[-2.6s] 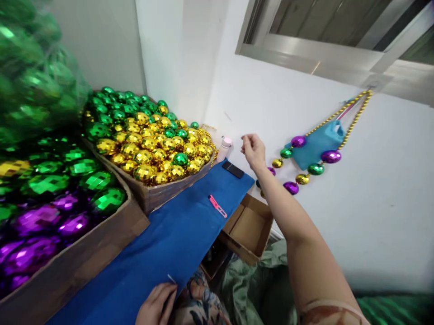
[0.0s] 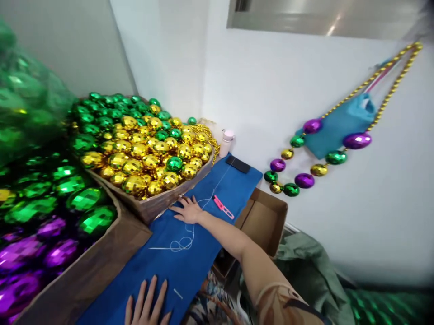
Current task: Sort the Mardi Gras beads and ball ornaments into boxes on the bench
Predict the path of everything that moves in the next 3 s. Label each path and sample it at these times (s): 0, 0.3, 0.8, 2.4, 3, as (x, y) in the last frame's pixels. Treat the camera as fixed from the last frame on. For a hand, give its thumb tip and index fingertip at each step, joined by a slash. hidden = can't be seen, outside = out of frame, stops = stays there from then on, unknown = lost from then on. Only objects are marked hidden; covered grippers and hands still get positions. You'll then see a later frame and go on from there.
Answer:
right hand: (175, 215)/(171, 205) (191, 223)/(187, 212) (195, 228)/(192, 218) (197, 227)/(194, 218) (177, 246)/(177, 244)

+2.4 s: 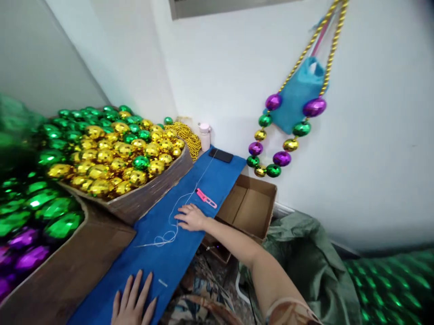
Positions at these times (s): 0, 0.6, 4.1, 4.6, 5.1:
long needle with white thread: (161, 240) (155, 245) hidden (185, 225) (200, 181)
right hand: (179, 225)/(176, 217) (160, 246)/(161, 245) unknown

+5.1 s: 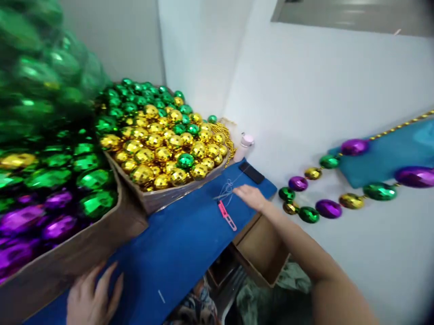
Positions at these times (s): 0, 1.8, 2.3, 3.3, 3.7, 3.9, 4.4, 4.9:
long needle with white thread: (226, 191) (233, 176) stops
blue table cloth: (173, 253) (173, 253) (173, 253) (173, 253) (173, 253) (173, 253) (203, 263) (203, 263)
left hand: (121, 278)/(119, 265) (224, 189)/(223, 183) (224, 191)/(223, 186) (222, 191)/(222, 186) (222, 192)/(222, 186) (220, 187)/(220, 184) stops

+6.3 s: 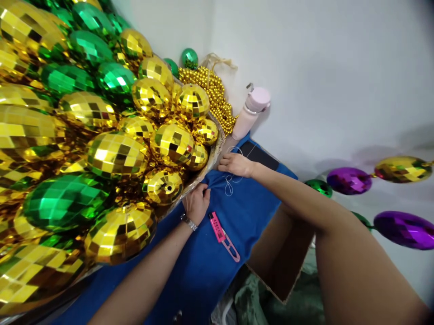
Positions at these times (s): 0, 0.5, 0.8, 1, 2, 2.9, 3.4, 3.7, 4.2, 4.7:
right hand: (221, 169)/(222, 171) (219, 168)/(220, 170) (219, 170)/(224, 173) (219, 170)/(222, 172) (221, 162)/(223, 160) (218, 158)/(223, 162) (217, 160)/(221, 163) (219, 161)/(222, 165) stops

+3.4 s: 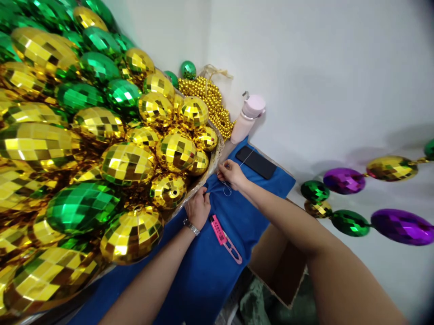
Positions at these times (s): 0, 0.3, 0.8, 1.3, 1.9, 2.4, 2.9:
blue table cloth: (203, 265) (204, 265) (203, 265) (201, 267) (202, 270) (201, 272) (200, 274)
left hand: (206, 194)/(206, 190) (207, 193)/(206, 191) (209, 195)/(205, 188) (207, 195)/(204, 195) (206, 196)/(204, 196) (207, 196)/(204, 197) (206, 198)/(205, 200)
right hand: (218, 164)/(222, 167) (220, 165)/(222, 169) (219, 168)/(222, 168) (219, 168)/(223, 167) (215, 168)/(223, 169) (212, 168)/(217, 168) (211, 170)/(218, 173)

